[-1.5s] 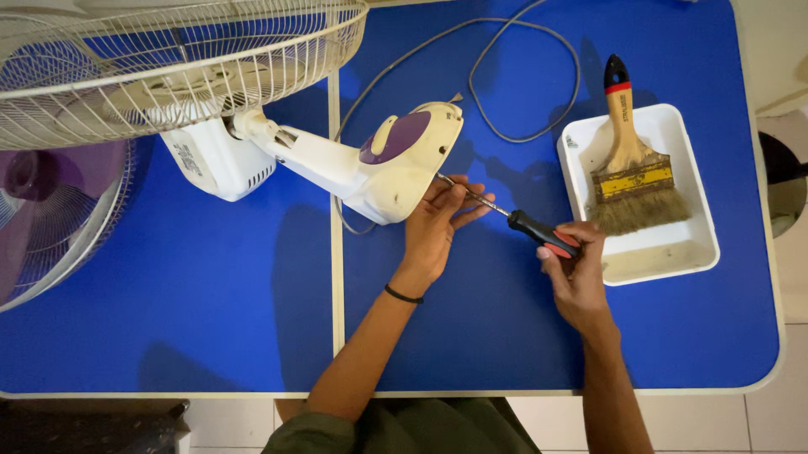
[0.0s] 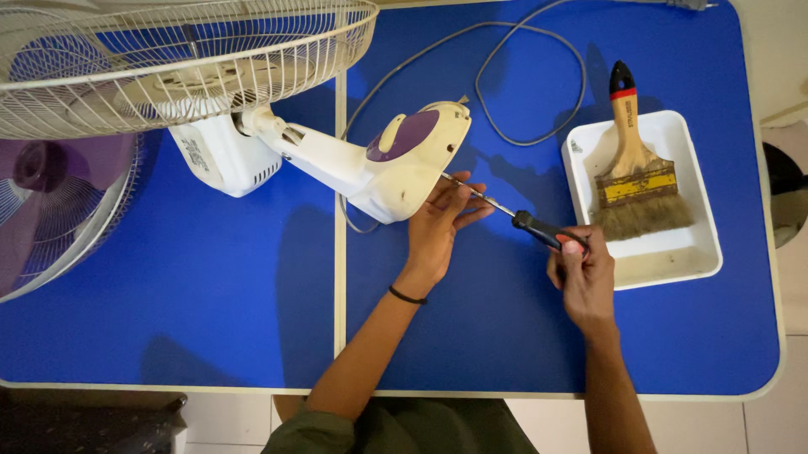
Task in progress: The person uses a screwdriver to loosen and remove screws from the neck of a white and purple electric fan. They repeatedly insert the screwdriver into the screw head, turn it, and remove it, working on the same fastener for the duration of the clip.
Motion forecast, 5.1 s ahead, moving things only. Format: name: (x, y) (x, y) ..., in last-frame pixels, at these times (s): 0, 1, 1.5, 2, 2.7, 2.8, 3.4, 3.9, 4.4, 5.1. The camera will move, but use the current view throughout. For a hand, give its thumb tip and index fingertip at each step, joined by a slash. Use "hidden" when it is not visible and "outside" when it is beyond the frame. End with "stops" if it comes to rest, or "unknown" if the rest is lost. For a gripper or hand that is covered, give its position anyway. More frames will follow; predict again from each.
right hand: (565, 239)/(562, 237) (545, 255)/(567, 233) (544, 253)/(559, 234) (556, 245)/(555, 240) (551, 246)/(555, 241) (552, 242)/(551, 241) (539, 255)/(558, 233) (549, 245)/(542, 236) (544, 253)/(555, 235) (539, 255)/(556, 237)

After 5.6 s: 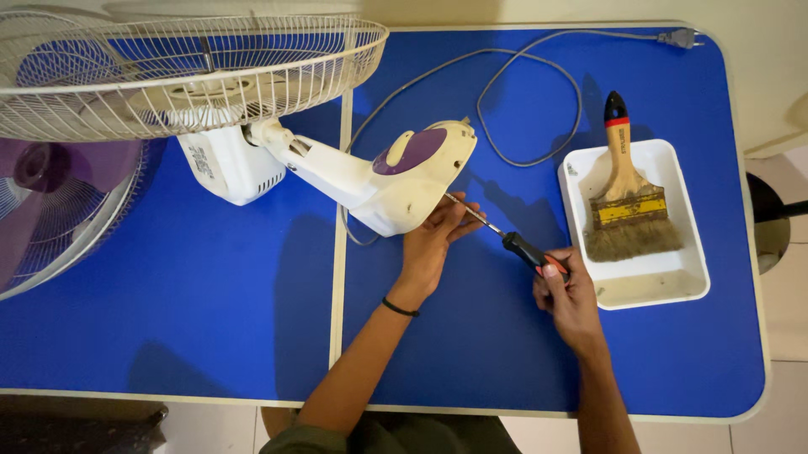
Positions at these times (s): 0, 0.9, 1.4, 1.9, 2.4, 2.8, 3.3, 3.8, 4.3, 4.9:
right hand: (545, 264)/(543, 261) (539, 273)/(544, 253) (540, 272)/(553, 255) (533, 272)/(553, 248) (545, 265)/(543, 253) (532, 272)/(548, 249) stops

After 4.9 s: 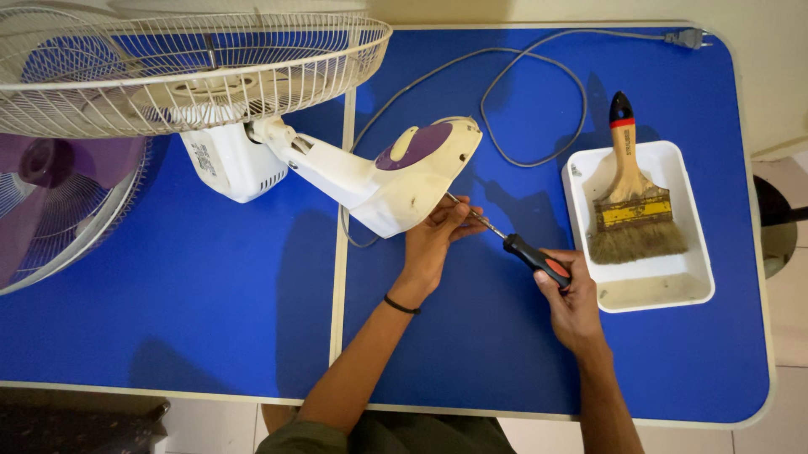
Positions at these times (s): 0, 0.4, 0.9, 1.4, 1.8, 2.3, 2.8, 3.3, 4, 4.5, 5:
black and red screwdriver: (513, 243) (511, 243) (511, 244) (518, 247) (657, 274) (725, 293) (680, 309) (658, 298) (687, 299) (626, 294) (574, 278)
small dark screw: (603, 294) (603, 294) (603, 294) (603, 294) (603, 294) (603, 294) hidden hidden hidden (546, 289) (507, 271)
left hand: (463, 205)/(466, 202) (462, 204)/(464, 204) (463, 205)/(464, 207) (465, 213)/(470, 209) (565, 287)/(574, 269) (606, 323)/(620, 299) (582, 309)/(590, 294) (584, 305)/(594, 275) (591, 296)/(599, 269) (554, 284)/(558, 273) (506, 271)/(509, 261)
right hand: (537, 272)/(544, 255) (538, 268)/(542, 257) (541, 268)/(542, 259) (544, 280)/(554, 262) (754, 286)/(715, 268) (679, 277)/(682, 277) (617, 297)/(619, 281) (590, 300)/(590, 278) (625, 287)/(640, 272) (569, 292)/(584, 276) (525, 280)/(534, 265)

